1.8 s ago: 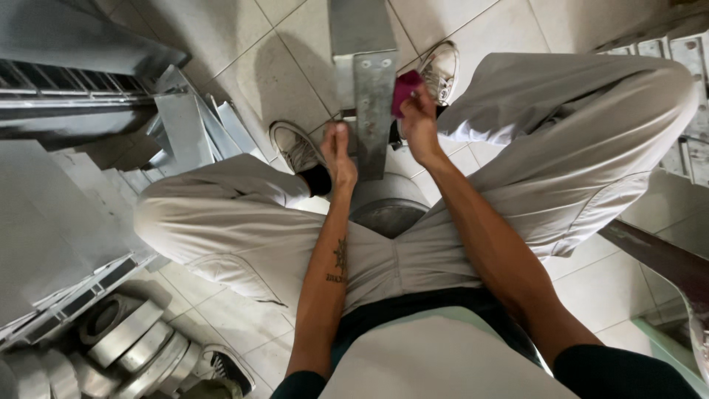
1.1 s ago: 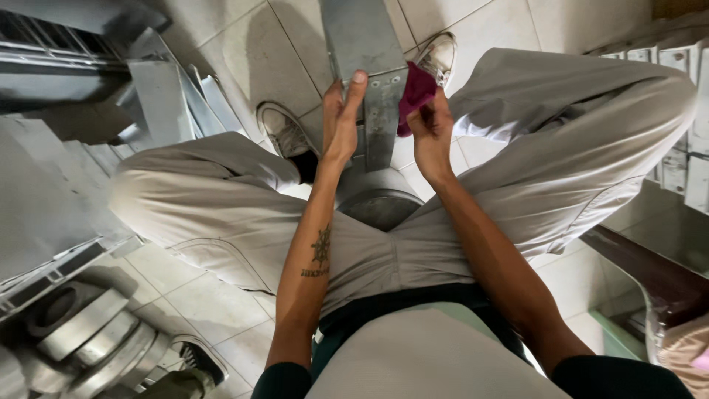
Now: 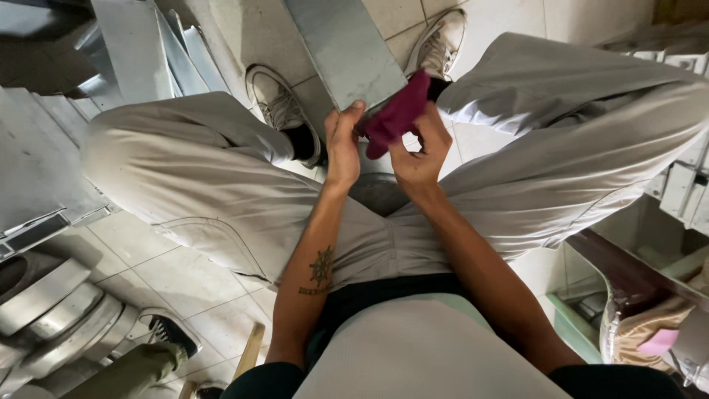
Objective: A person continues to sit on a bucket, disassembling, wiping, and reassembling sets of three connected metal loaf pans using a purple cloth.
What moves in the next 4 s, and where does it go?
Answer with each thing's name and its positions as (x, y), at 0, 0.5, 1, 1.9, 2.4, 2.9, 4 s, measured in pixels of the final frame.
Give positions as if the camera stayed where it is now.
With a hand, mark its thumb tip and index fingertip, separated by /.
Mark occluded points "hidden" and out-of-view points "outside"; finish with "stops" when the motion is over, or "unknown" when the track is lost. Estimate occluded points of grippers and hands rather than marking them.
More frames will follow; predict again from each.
set of connected metal loaf pans: (349, 55) (349, 56) (355, 58) (351, 55) (346, 51) (326, 27) (334, 33)
purple cloth: (397, 114) (386, 125) (396, 127) (400, 118) (399, 110) (379, 113) (388, 40)
left hand: (362, 107)/(360, 112) (357, 103)/(364, 116) (370, 103)/(363, 108) (357, 105)/(353, 105) (362, 102)/(360, 105) (346, 106)/(349, 110) (338, 90)/(335, 112)
right hand: (392, 123)/(393, 122) (375, 142)/(375, 143) (398, 134)/(393, 138) (402, 128)/(404, 125) (406, 120)/(406, 119) (388, 133)/(379, 129) (424, 111)/(422, 67)

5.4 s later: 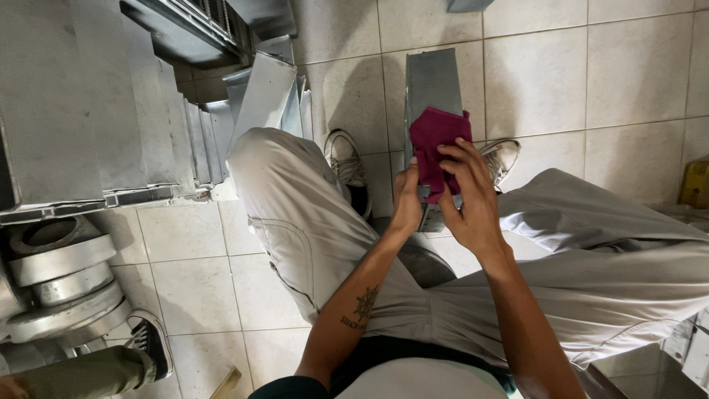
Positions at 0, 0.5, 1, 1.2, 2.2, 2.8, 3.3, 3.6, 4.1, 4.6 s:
set of connected metal loaf pans: (433, 105) (434, 104) (435, 104) (436, 105) (454, 138) (522, 124) (494, 143) (469, 148) (469, 141) (462, 144)
purple cloth: (439, 144) (440, 144) (441, 144) (441, 145) (459, 111) (545, 113) (491, 142) (484, 140) (454, 152) (511, 120)
left hand: (424, 162)/(440, 168) (424, 159)/(445, 169) (420, 168)/(440, 174) (419, 168)/(440, 174) (437, 146)/(438, 165) (488, 132)/(467, 158) (423, 133)/(416, 152) (407, 139)/(404, 154) (410, 142)/(413, 152) (420, 160)/(421, 152)
right hand: (441, 187)/(438, 174) (442, 185)/(439, 173) (444, 184)/(440, 172) (443, 183)/(441, 173) (466, 147)/(459, 127) (519, 154)/(530, 135) (468, 181)/(468, 161) (459, 177)/(457, 155) (433, 192)/(427, 168) (474, 157)/(489, 127)

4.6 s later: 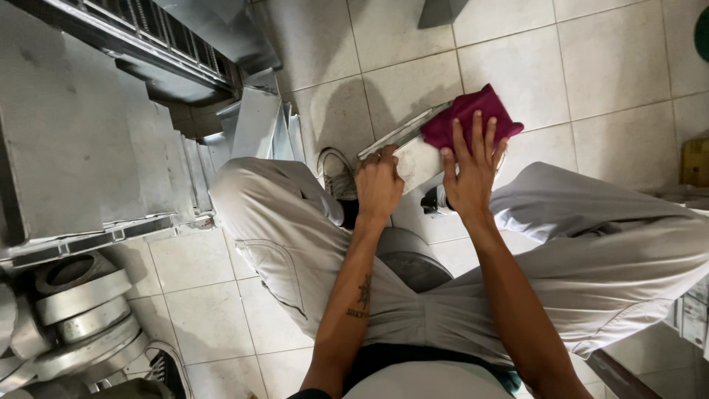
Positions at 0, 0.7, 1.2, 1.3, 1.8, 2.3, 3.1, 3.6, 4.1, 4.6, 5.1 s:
set of connected metal loaf pans: (427, 146) (443, 129) (427, 141) (431, 141) (470, 133) stops
purple cloth: (472, 120) (434, 162) (486, 122) (504, 122) (473, 161) (463, 177) (453, 175) (443, 165) (448, 181) (440, 198) (502, 178)
left hand: (394, 165)/(395, 158) (384, 159)/(392, 159) (388, 160)/(394, 160) (387, 161)/(394, 160) (473, 179)/(469, 148) (446, 164)/(457, 162) (421, 191)/(426, 161) (411, 200)/(409, 162) (401, 201)/(398, 195) (421, 197)/(414, 190) (421, 180)/(428, 168)
right hand: (443, 157)/(453, 128) (399, 189)/(400, 158) (491, 136)/(489, 121) (521, 123)/(523, 112) (493, 159)/(502, 151) (459, 207)/(461, 169) (469, 211)/(478, 162) (492, 185)/(499, 168) (503, 206)/(499, 197) (467, 208)/(460, 206) (502, 189)/(517, 173)

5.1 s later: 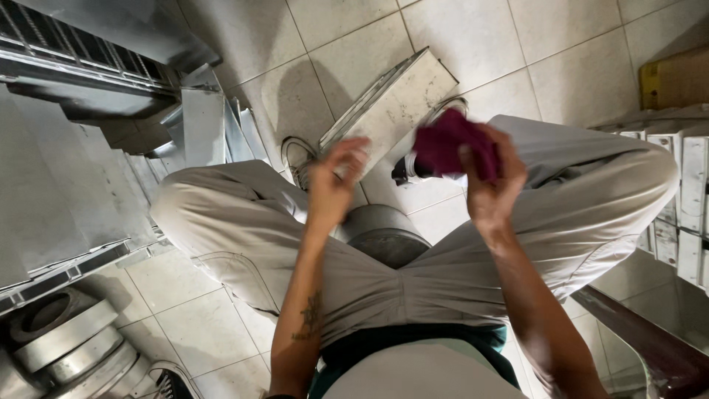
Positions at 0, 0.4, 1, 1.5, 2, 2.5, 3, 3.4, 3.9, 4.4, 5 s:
set of connected metal loaf pans: (392, 109) (390, 106) (387, 104) (382, 113) (381, 114) (377, 114) (374, 115) (379, 107) (372, 112) stops
purple cloth: (452, 145) (394, 132) (380, 122) (415, 93) (431, 86) (414, 99) (398, 99) (360, 151) (364, 135) (364, 147) (381, 114)
left hand: (367, 162)/(373, 148) (348, 141)/(348, 138) (345, 141)/(344, 147) (346, 140)/(346, 149) (344, 139)/(348, 149) (341, 141)/(346, 150) (339, 147)/(344, 156) (339, 146)/(344, 158) (333, 143)/(339, 159) (338, 145)/(341, 160) (340, 145)/(344, 158)
right hand: (454, 156)/(465, 137) (379, 169)/(368, 144) (367, 162)/(359, 134) (392, 137)/(395, 100) (409, 120)/(409, 99) (399, 120)/(402, 107) (385, 125)/(392, 120) (356, 185)/(353, 175) (362, 166)/(364, 156) (364, 178)/(359, 167) (373, 153)/(361, 131)

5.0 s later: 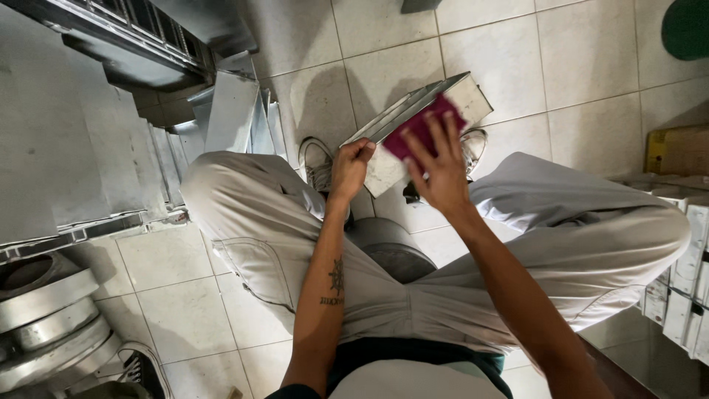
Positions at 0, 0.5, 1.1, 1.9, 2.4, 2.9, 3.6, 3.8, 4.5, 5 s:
set of connected metal loaf pans: (419, 129) (413, 133) (416, 128) (427, 118) (434, 123) stops
purple cloth: (424, 129) (457, 119) (460, 114) (420, 163) (441, 147) (436, 153) (429, 159) stops
left hand: (373, 152)/(375, 165) (372, 153)/(372, 166) (377, 155)/(380, 153) (392, 142)/(387, 134) (391, 145)/(388, 136) stops
right hand: (408, 165)/(402, 141) (439, 153)/(437, 124) (433, 149)/(442, 117) (412, 173)/(433, 156) (459, 146)/(435, 141) (461, 129)/(434, 122) (421, 152)/(405, 144) (441, 139)/(419, 133) (455, 133)/(433, 121) (440, 139)/(425, 136)

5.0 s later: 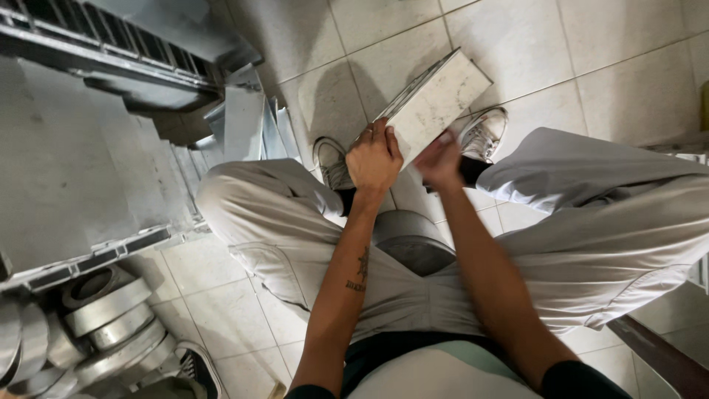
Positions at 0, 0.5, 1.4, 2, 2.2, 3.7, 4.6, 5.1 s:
set of connected metal loaf pans: (432, 107) (435, 106) (420, 110) (416, 110) (432, 100) (421, 109) (432, 102) (434, 102)
purple cloth: (434, 147) (409, 168) (454, 94) (463, 90) (422, 130) (472, 73) (422, 115) (419, 116)
right hand: (444, 120)/(428, 119) (420, 146)/(404, 143) (436, 116)/(434, 97) (443, 113)/(442, 96) (406, 160)/(405, 138) (443, 109)/(449, 94) (399, 165)/(399, 145) (395, 164)/(390, 142)

